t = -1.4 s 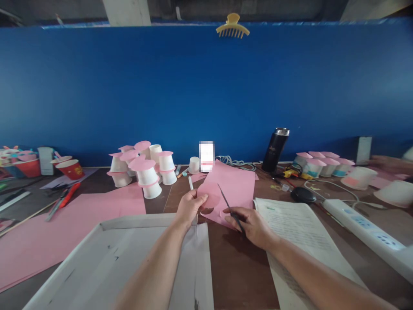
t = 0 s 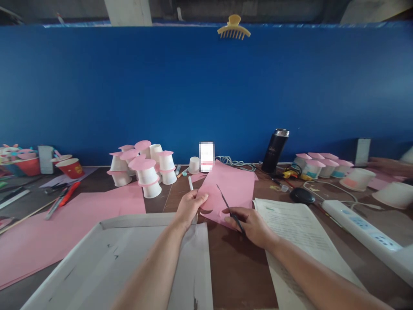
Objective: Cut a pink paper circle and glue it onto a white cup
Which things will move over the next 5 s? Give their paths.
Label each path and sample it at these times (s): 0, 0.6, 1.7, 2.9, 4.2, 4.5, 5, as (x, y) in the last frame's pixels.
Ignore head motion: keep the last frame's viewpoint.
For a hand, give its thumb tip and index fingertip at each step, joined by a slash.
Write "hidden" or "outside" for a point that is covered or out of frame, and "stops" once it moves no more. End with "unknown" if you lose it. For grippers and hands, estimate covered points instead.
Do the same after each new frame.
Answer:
pink paper circle: (209, 197) (209, 197) (209, 198) (210, 198) (203, 194) stops
left hand: (208, 194)/(210, 193) (208, 194)/(210, 194) (210, 194)/(209, 194) (208, 195)/(209, 194) (205, 191)/(205, 187) stops

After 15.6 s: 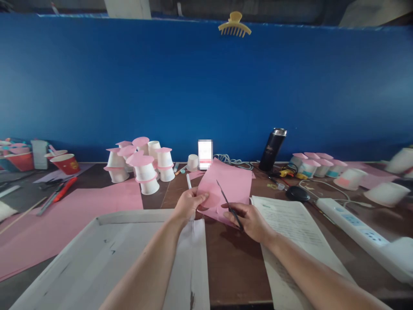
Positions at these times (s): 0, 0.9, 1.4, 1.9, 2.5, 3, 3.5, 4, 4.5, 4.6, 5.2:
pink paper circle: (208, 195) (208, 194) (208, 193) (206, 192) (187, 180) (191, 181) (202, 189) stops
left hand: (209, 193)/(209, 194) (209, 194)/(209, 193) (207, 192)/(208, 191) (207, 191)/(206, 189) (187, 181)/(183, 182) (190, 181)/(189, 178) (203, 188)/(204, 183) (207, 191)/(208, 187) (207, 191)/(208, 188) (208, 192)/(208, 188) (205, 189)/(206, 185)

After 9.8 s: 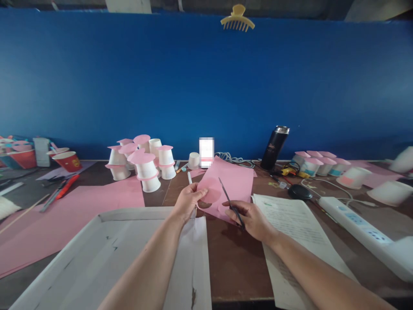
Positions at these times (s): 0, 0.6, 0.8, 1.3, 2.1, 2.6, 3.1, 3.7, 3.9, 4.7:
pink paper circle: (209, 189) (209, 189) (209, 189) (190, 178) (191, 174) (204, 178) (213, 182) (213, 181) (213, 182) (205, 179)
left hand: (209, 188)/(208, 185) (209, 188)/(208, 185) (209, 189)/(208, 185) (189, 179)/(186, 179) (188, 178)/(186, 180) (201, 183)/(197, 186) (210, 186)/(207, 191) (212, 187)/(210, 190) (213, 187)/(210, 190) (203, 183)/(202, 187)
right hand: (227, 211)/(223, 204) (227, 211)/(222, 205) (227, 211)/(223, 205) (226, 210)/(223, 205) (226, 214)/(223, 205) (224, 219)/(220, 210) (223, 219)/(219, 212) (223, 216)/(221, 217) (223, 216)/(223, 220) (224, 219)/(230, 213)

